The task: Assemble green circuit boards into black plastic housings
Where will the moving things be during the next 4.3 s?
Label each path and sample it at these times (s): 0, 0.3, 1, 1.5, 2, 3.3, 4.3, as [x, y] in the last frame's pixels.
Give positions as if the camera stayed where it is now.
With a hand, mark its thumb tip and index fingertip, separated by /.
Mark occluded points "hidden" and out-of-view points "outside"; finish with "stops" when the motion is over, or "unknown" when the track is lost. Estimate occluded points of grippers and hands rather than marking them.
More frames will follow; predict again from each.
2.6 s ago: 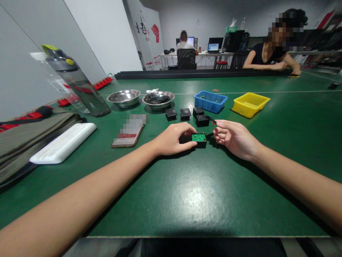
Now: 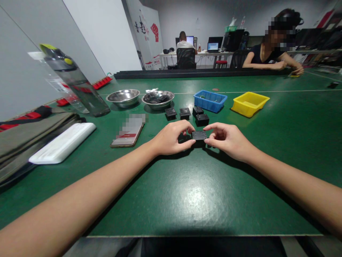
black plastic housing with circuit board: [199, 141] [199, 141] [199, 141] [199, 141] [199, 141] [199, 139] [202, 114]
flat black housing lid: [199, 135] [199, 135] [199, 136] [199, 136] [199, 136] [200, 135] [205, 112]
left hand: [195, 142]/[194, 135] [195, 142]/[193, 136] [194, 142]/[192, 136] [194, 142]/[193, 135] [194, 142]/[193, 136] [193, 138]/[189, 137] [188, 138]/[183, 142]
right hand: [204, 142]/[203, 133] [204, 142]/[203, 134] [204, 141]/[202, 135] [204, 141]/[203, 135] [204, 142]/[203, 135] [205, 145]/[199, 139] [165, 94]/[170, 93]

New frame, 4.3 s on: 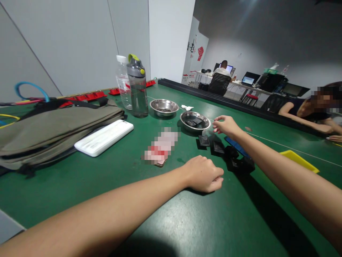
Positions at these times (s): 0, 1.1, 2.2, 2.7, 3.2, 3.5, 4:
steel bowl: [195, 122] [233, 233] [226, 256] [226, 256] [226, 256] [226, 252] [201, 128]
empty black plastic housing: hidden [218, 202] [214, 226] [228, 163] [227, 181] [226, 182] [224, 183]
left hand: [220, 181]/[212, 181] [212, 165]/[206, 166] unknown
right hand: [207, 121]/[210, 120] [230, 178]/[217, 169] [217, 237]/[197, 205] [229, 175]/[227, 159] [232, 190]/[224, 169] [229, 203]/[215, 189] [213, 137]/[208, 131]

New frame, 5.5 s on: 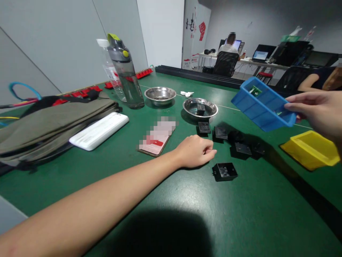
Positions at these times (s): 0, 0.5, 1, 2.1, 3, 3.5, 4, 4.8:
blue plastic tray: [264, 105] [234, 239] [208, 244] [208, 244] [208, 244] [213, 247] [267, 105] [253, 120]
green circuit board: hidden [194, 229] hidden hidden [247, 179] [250, 179] stops
right hand: [282, 104]/[280, 107] [249, 199]/[238, 197] unknown

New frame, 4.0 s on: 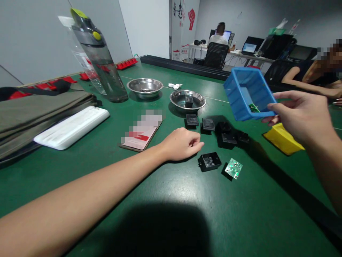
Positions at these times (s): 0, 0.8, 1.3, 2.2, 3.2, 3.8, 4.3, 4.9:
blue plastic tray: [250, 94] [235, 109] stops
yellow plastic tray: [283, 139] [283, 139] [256, 130] [220, 117] [232, 140] [231, 137] [232, 139] [219, 125]
flat black housing lid: hidden hidden hidden [206, 126] [211, 141] [207, 140] [209, 145] hidden
left hand: [202, 145]/[191, 150] [202, 145]/[192, 150] [202, 144]/[192, 150] [209, 139]/[193, 100] [213, 153]/[209, 119] [213, 152]/[208, 117] [212, 153]/[209, 119] [212, 145]/[197, 105]

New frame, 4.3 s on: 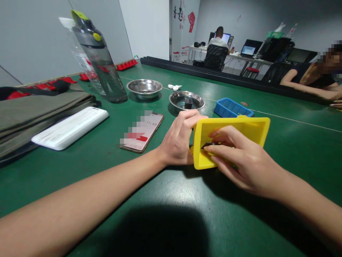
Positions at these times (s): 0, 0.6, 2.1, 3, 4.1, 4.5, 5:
empty black plastic housing: [208, 163] [208, 163] [207, 155] stops
green circuit board: [232, 170] [232, 170] [232, 170] [222, 159] [226, 153] [225, 152] [223, 154]
yellow plastic tray: [230, 141] [218, 127] [273, 121] [285, 125] stops
flat black housing lid: [208, 146] hidden [210, 194] stops
left hand: [211, 154]/[208, 120] [211, 146]/[196, 107] [204, 164]/[206, 152] [202, 161]/[209, 150] [202, 160]/[206, 151] [203, 162]/[204, 151] [206, 163]/[205, 151]
right hand: [215, 157]/[204, 151] [219, 192]/[214, 202] [276, 125]/[278, 127] [219, 164]/[221, 155] [224, 161]/[229, 152] [224, 159]/[228, 150] [226, 152]/[229, 159]

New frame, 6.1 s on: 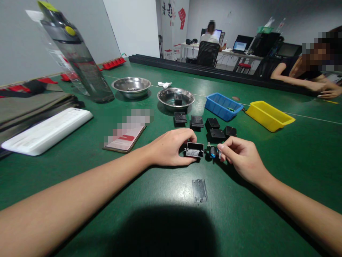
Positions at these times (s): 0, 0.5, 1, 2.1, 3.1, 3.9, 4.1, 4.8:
left hand: [194, 159]/[194, 147] [192, 158]/[192, 146] [198, 171]/[198, 144] [197, 162]/[192, 147] [196, 162]/[188, 149] [194, 160]/[189, 149] [194, 161]/[189, 150] [194, 156]/[192, 146]
right hand: [215, 145]/[222, 155] [212, 156]/[216, 153] [213, 154]/[210, 147] [217, 157]/[211, 151] [216, 158]/[212, 154] stops

